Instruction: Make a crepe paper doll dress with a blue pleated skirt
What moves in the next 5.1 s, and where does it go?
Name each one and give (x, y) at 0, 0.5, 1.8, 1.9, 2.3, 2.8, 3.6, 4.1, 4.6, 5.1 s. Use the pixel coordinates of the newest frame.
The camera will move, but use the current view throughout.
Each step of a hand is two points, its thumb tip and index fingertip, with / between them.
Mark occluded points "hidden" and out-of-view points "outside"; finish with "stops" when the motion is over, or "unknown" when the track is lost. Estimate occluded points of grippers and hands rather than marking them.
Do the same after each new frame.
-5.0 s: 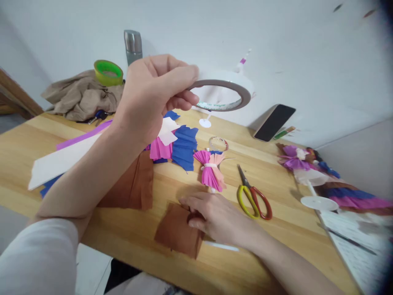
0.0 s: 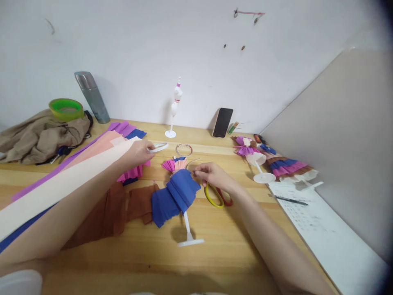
blue crepe paper piece: (175, 197) (175, 197) (193, 164) (193, 164) (181, 175) (190, 177) (202, 160) (182, 155) (174, 153) (178, 151)
left hand: (151, 154)/(153, 152) (153, 156)/(160, 155) (191, 156)/(193, 147) (192, 159)/(191, 154) (193, 158)/(186, 157) (192, 168)/(187, 170) (178, 176)/(178, 176) (188, 153)/(187, 157) (173, 137)/(179, 138) (177, 140)/(180, 137)
right hand: (194, 173)/(196, 177) (195, 178)/(195, 181) (206, 149)/(206, 147) (206, 147)/(204, 146) (200, 166)/(187, 142) (202, 148)/(205, 149) (231, 129)/(235, 133) (196, 158)/(195, 164) (183, 159)/(193, 168) (183, 153)/(186, 151)

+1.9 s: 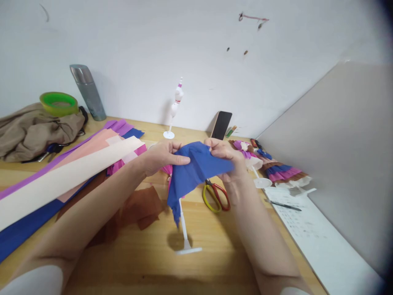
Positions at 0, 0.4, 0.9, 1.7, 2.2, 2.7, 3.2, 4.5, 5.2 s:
blue crepe paper piece: (194, 169) (181, 180) (191, 182) (202, 164) (183, 158) (175, 156) (179, 154) (182, 156) (184, 162)
left hand: (193, 164)/(192, 158) (194, 162)/(186, 160) (193, 172)/(187, 174) (177, 180)/(177, 180) (189, 156)/(188, 161) (174, 139)/(180, 140) (179, 143)/(181, 140) (170, 136)/(173, 134) (176, 137)/(178, 136)
right hand: (208, 151)/(206, 150) (203, 171)/(188, 145) (204, 152)/(206, 153) (233, 134)/(236, 138) (198, 163)/(198, 170) (184, 163)/(194, 173) (183, 157)/(186, 154) (188, 159)/(188, 157) (184, 159)/(184, 156)

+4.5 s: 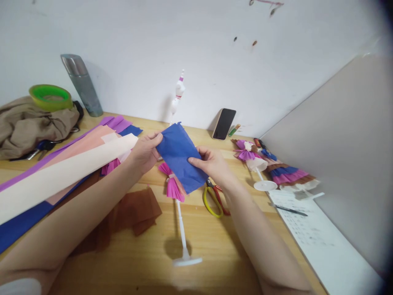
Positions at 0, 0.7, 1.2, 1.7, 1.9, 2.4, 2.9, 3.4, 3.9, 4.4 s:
blue crepe paper piece: (181, 157) (183, 164) (188, 163) (181, 167) (181, 162) (191, 171) (190, 168) (185, 168) (185, 174) (187, 150)
left hand: (168, 134)/(172, 133) (175, 136)/(178, 135) (172, 137)/(174, 130) (183, 146)/(182, 143) (178, 145)/(180, 137) (177, 161)/(190, 159) (176, 162)/(188, 158) (183, 157)/(188, 152) (188, 164)/(187, 164) (184, 141)/(178, 143)
right hand: (188, 161)/(188, 157) (184, 161)/(183, 157) (191, 161)/(188, 157) (183, 160)/(184, 157) (186, 156)/(185, 154) (194, 159)/(197, 156) (209, 137)/(195, 155) (191, 155)/(189, 155) (184, 165)/(185, 167) (200, 157)/(204, 157)

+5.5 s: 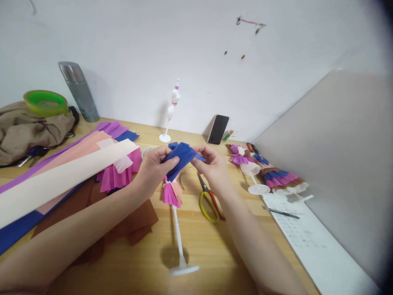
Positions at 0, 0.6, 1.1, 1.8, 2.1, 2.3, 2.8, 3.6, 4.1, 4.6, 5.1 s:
blue crepe paper piece: (180, 160) (178, 168) (174, 175) (175, 171) (176, 170) (177, 170) (176, 169) (176, 168) (176, 172) (160, 209) (153, 219)
left hand: (183, 159)/(177, 161) (187, 168)/(175, 142) (187, 169)/(185, 166) (184, 166)/(175, 160) (184, 157)/(178, 158) (183, 157)/(175, 159) (177, 166)/(174, 165) (168, 171)/(173, 159) (181, 161)/(173, 160) (164, 193)/(162, 189) (160, 200)/(149, 201)
right hand: (190, 160)/(191, 154) (181, 168)/(185, 170) (178, 170)/(188, 167) (183, 170)/(191, 167) (185, 167)/(192, 166) (186, 163)/(193, 165) (191, 159)/(197, 161) (191, 158)/(196, 161) (188, 158)/(192, 164) (211, 202)/(206, 195) (211, 212)/(204, 178)

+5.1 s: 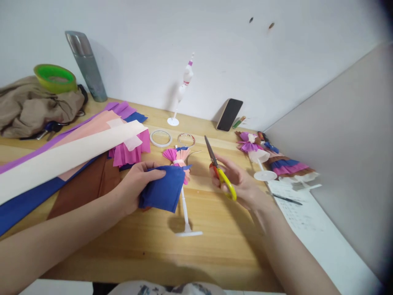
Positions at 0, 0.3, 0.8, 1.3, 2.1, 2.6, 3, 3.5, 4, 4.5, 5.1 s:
blue crepe paper piece: (164, 189) (158, 193) (160, 196) (161, 200) (160, 203) (160, 206) (160, 206) (163, 211) (163, 211) (160, 207) (149, 203)
scissors with yellow and red handles: (220, 173) (227, 205) (217, 209) (210, 210) (208, 206) (209, 212) (208, 211) (201, 212) (199, 210) (200, 205) (197, 210)
left hand: (170, 174)/(160, 174) (166, 177)/(153, 176) (167, 180)/(156, 179) (168, 185)/(158, 183) (169, 184)/(161, 182) (168, 188)/(162, 189) (166, 191)/(163, 193) (167, 194)/(168, 195) (167, 195)/(168, 194) (166, 191)/(164, 191) (166, 190)/(158, 188)
right hand: (219, 186)/(213, 158) (218, 218)/(205, 191) (201, 218)/(209, 204) (193, 222)/(195, 203) (192, 214)/(200, 208) (194, 223)/(205, 208) (193, 222)/(205, 209) (187, 219)/(191, 207) (185, 219)/(190, 205) (188, 215)/(193, 204) (186, 220)/(197, 208)

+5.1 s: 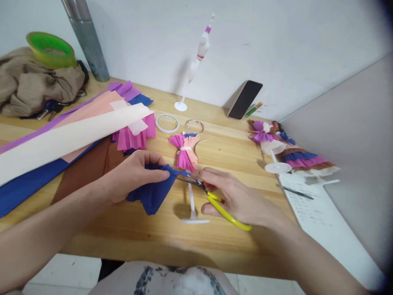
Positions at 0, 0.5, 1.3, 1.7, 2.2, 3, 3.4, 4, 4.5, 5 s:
blue crepe paper piece: (155, 188) (159, 190) (162, 189) (163, 190) (166, 191) (166, 184) (165, 185) (164, 182) (182, 148) (236, 113)
scissors with yellow and red handles: (215, 199) (209, 197) (208, 193) (232, 167) (228, 170) (232, 173) stops
thin blue paper scrap: (183, 173) (179, 173) (184, 172) (202, 147) (211, 145) (204, 137) (227, 131) (241, 152) stops
left hand: (174, 176)/(165, 174) (175, 178)/(169, 177) (175, 178)/(168, 175) (175, 177)/(166, 177) (176, 174)/(168, 174) (176, 167)/(166, 168) (174, 168)/(164, 169) (172, 164)/(163, 165) (185, 135)/(181, 125) (184, 106)/(183, 102)
right hand: (195, 208)/(205, 196) (189, 210)/(195, 192) (191, 206)/(198, 195) (212, 165)/(219, 167) (226, 170)/(228, 169) (206, 140)/(204, 140) (227, 134)/(223, 136) (242, 144)/(248, 148) (199, 138)/(195, 140) (264, 101)/(272, 90)

